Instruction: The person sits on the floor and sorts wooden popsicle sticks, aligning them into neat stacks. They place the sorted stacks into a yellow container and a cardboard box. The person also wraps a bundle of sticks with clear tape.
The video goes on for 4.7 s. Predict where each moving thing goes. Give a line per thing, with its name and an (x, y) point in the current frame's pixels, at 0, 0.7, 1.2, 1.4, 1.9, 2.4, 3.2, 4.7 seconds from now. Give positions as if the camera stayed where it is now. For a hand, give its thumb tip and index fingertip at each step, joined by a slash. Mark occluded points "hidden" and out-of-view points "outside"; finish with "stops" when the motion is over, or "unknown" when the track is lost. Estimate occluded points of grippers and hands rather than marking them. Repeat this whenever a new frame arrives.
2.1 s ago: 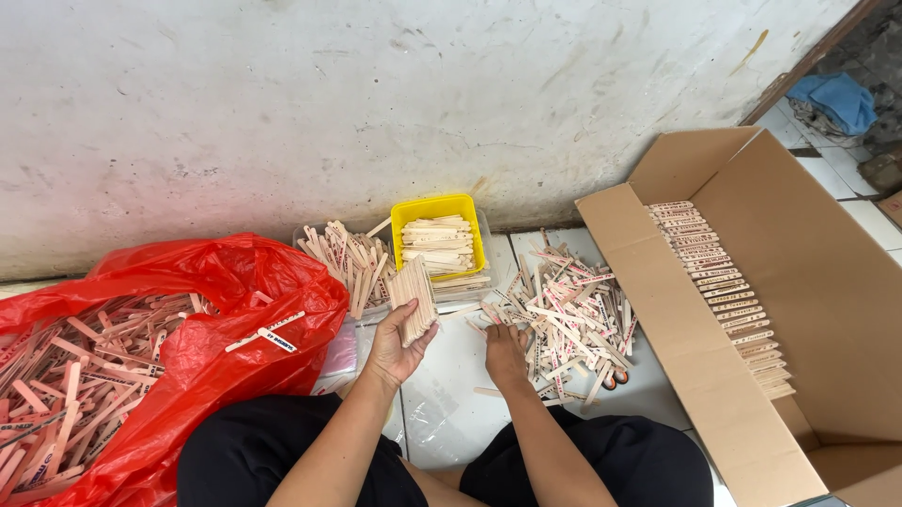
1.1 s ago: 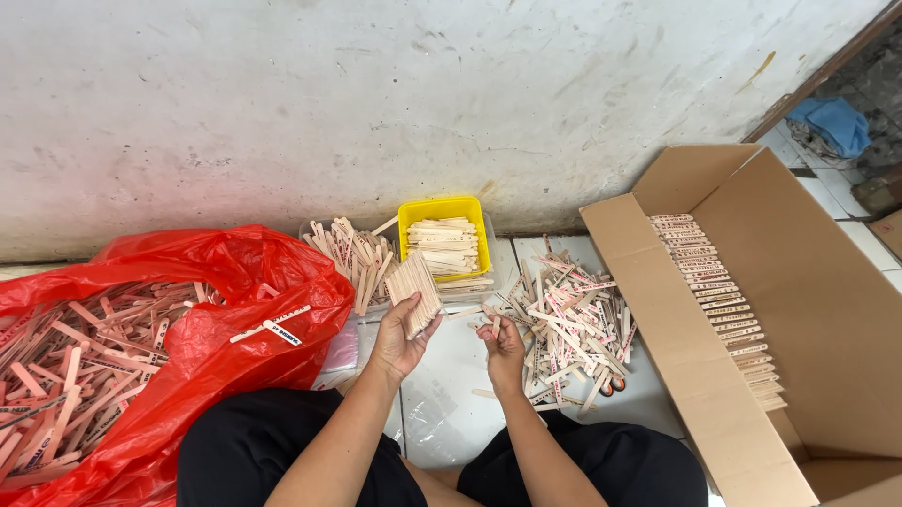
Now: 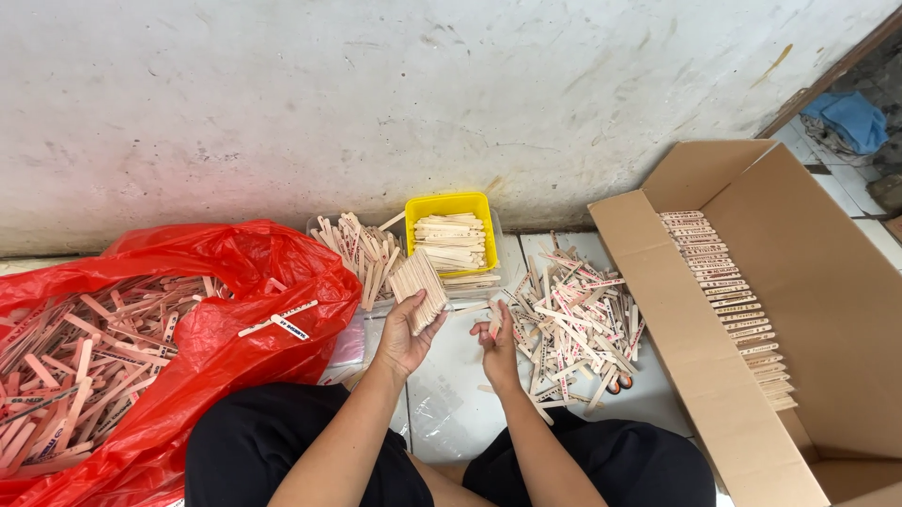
printed wooden popsicle stick: (495, 323) (491, 338) (483, 328) (482, 328) (485, 331) (472, 324) (454, 315) (454, 317)
left hand: (424, 292)/(418, 280) (427, 292)/(420, 281) (424, 291)/(413, 280) (424, 290)/(411, 280) (425, 290)/(412, 279) (433, 290)/(410, 276) (445, 293)/(421, 271) (445, 291)/(422, 271)
right hand: (485, 332)/(500, 302) (476, 326)/(471, 347) (479, 327)/(468, 332) (476, 327)/(472, 334) (477, 329)/(474, 331) (469, 329)/(462, 334) (456, 328)/(458, 331) (456, 329)/(457, 328)

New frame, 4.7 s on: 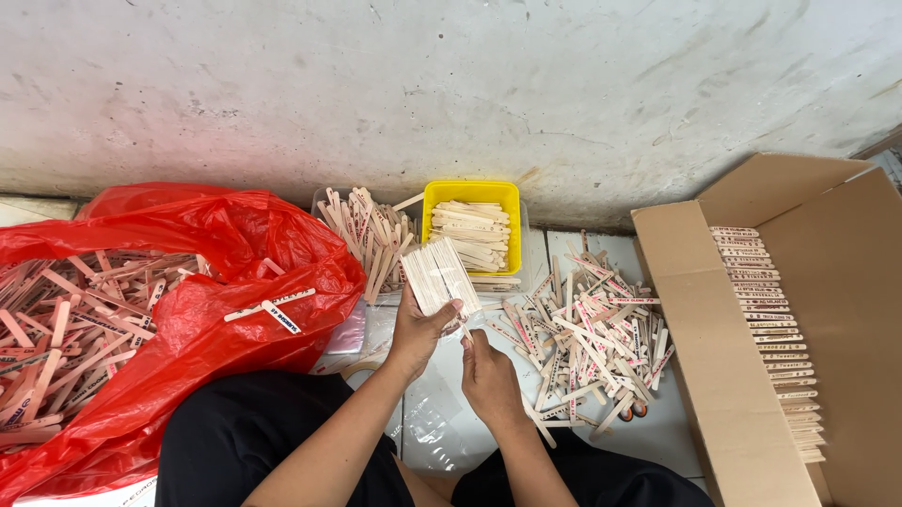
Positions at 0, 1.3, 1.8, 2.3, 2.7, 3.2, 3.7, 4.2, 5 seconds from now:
left hand: (459, 304)/(436, 274) (463, 308)/(437, 275) (454, 301)/(426, 271) (456, 299)/(438, 280) (460, 302)/(449, 289) (458, 304)/(445, 290) (470, 313)/(458, 294) (461, 305)/(446, 286) (451, 285)/(440, 273)
right hand: (467, 347)/(467, 344) (463, 345)/(474, 361) (466, 342)/(476, 354) (465, 343)/(472, 356) (474, 339)/(481, 353) (466, 345)/(478, 360) (480, 334)/(472, 343) (477, 374)/(474, 330) (477, 350)/(475, 332)

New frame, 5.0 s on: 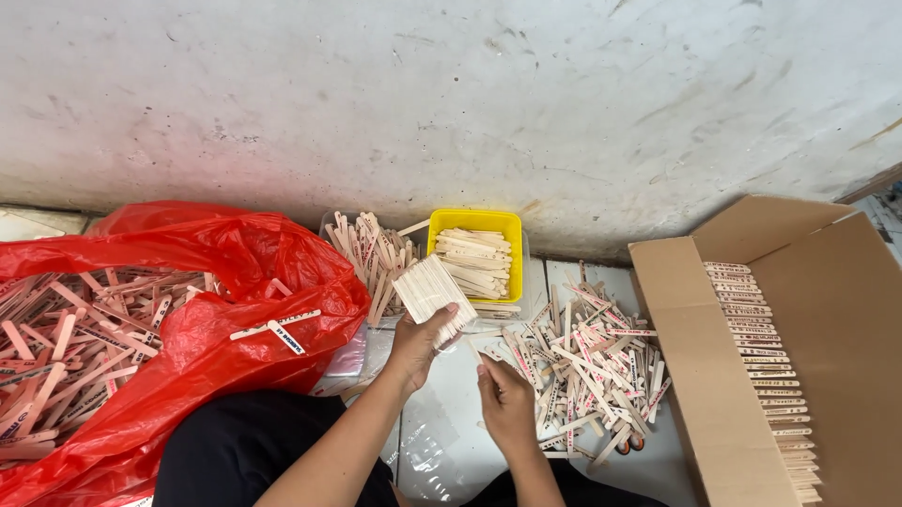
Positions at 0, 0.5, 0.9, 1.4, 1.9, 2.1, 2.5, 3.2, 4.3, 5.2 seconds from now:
bundle of popsicle sticks in clear plastic wrap: (434, 297) (435, 300) (441, 302) (444, 304) (443, 304) (449, 303) (446, 302) (445, 303) (458, 317) (473, 326)
left hand: (455, 308)/(445, 296) (459, 311)/(449, 300) (464, 316)/(455, 303) (465, 321)/(453, 308) (468, 322)/(460, 311) (472, 329)/(463, 314) (467, 329)/(458, 314) (470, 326)/(463, 312) (481, 344)/(475, 329) (489, 354)/(483, 334)
right hand: (478, 373)/(476, 356) (475, 369)/(472, 348) (478, 366)/(476, 348) (479, 371)/(468, 351) (477, 369)/(479, 349) (481, 366)/(485, 347) (487, 367)/(477, 349) (482, 368)/(485, 348) (484, 369)/(485, 356) (478, 374)/(497, 328)

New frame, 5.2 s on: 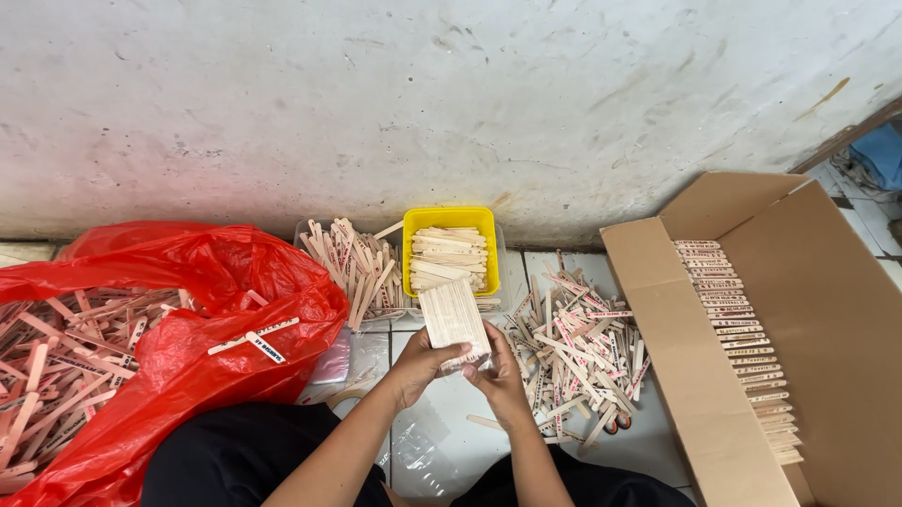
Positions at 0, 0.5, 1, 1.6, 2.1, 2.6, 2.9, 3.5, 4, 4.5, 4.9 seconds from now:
bundle of popsicle sticks in clear plastic wrap: (454, 321) (454, 326) (452, 326) (444, 315) (414, 301) (405, 306) (404, 306) (410, 307) (412, 310) (411, 311) (419, 312)
printed wooden popsicle stick: hidden hidden hidden hidden (493, 352) (474, 358) (443, 360) (445, 351) (441, 356) stops
left hand: (471, 347)/(465, 327) (463, 336)/(465, 328) (469, 335)/(459, 328) (454, 327)/(445, 321) (428, 307)/(417, 297) (429, 306)/(418, 295) (427, 305)/(415, 293) (433, 307)/(420, 294) (435, 313)/(422, 299) (436, 313)/(422, 300) (443, 321)/(431, 308)
right hand: (461, 367)/(478, 321) (460, 367)/(474, 328) (466, 358)/(471, 338) (455, 382)/(481, 319) (502, 360)/(506, 361) (478, 377)/(471, 378) (453, 376)/(446, 360) (455, 375)/(450, 353) (466, 379)/(446, 359) stops

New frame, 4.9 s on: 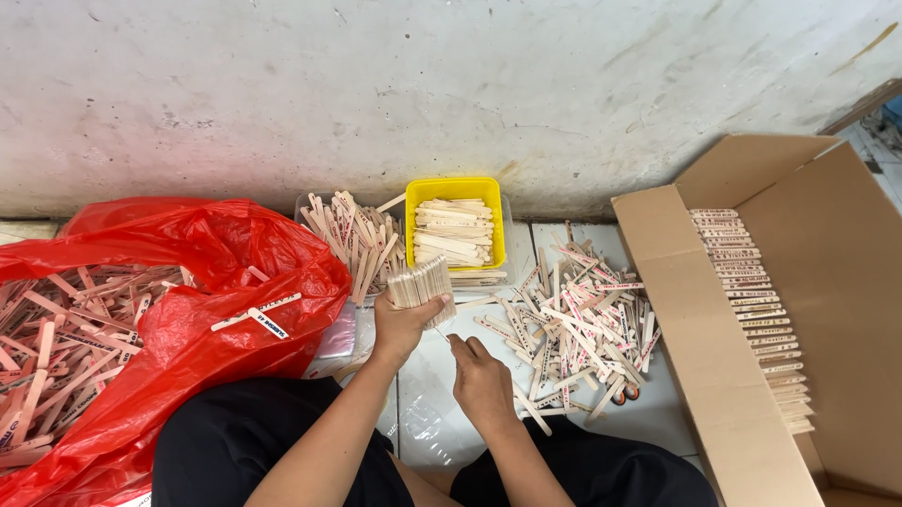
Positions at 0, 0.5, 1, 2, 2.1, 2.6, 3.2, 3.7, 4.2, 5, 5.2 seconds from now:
bundle of popsicle sticks in clear plastic wrap: (421, 289) (419, 292) (432, 293) (431, 294) (424, 287) (436, 298) (442, 302) (447, 300) (450, 309) (438, 317) (449, 314)
left hand: (446, 298)/(434, 285) (446, 296)/(430, 279) (455, 300)/(438, 285) (461, 310)/(446, 295) (447, 296)/(436, 286) (453, 305)/(451, 300) (458, 304)/(438, 316) (470, 309)/(468, 316) (444, 291)/(442, 291) (434, 285)/(429, 289) (451, 297)/(444, 291)
right hand: (464, 357)/(451, 335) (455, 358)/(453, 335) (463, 349)/(460, 333) (458, 345)/(458, 332) (453, 346)/(457, 337) (458, 349)/(457, 347) (451, 354)/(467, 320) (468, 333)/(472, 323) (459, 338)/(465, 323) (444, 342)/(446, 331) (466, 327)/(463, 320)

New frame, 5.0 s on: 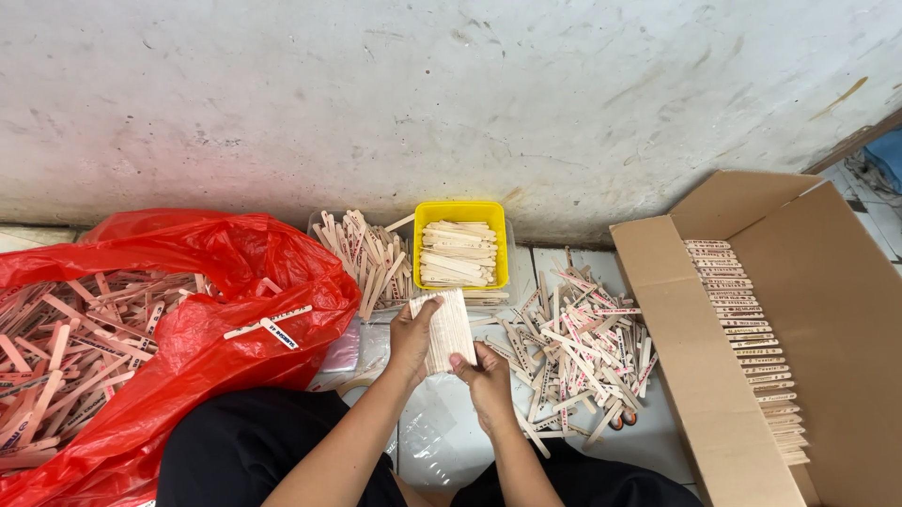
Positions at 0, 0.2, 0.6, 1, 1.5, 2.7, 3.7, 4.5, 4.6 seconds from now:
bundle of popsicle sticks in clear plastic wrap: (444, 331) (454, 329) (472, 321) (472, 322) (440, 304) (478, 378) stops
pale wooden popsicle stick: (488, 413) (488, 413) (488, 413) (488, 413) (485, 408) (503, 357) (501, 377) stops
left hand: (441, 300)/(436, 304) (457, 312)/(450, 307) (472, 331)/(468, 323) (472, 331)/(471, 318) (432, 316)/(433, 303) (473, 408)/(486, 341) (477, 402)/(480, 361) stops
right hand: (449, 356)/(451, 345) (470, 342)/(468, 336) (492, 331)/(487, 333) (492, 330)/(487, 331) (481, 423)/(490, 405) (490, 368)/(490, 372) (507, 385)/(501, 377) stops

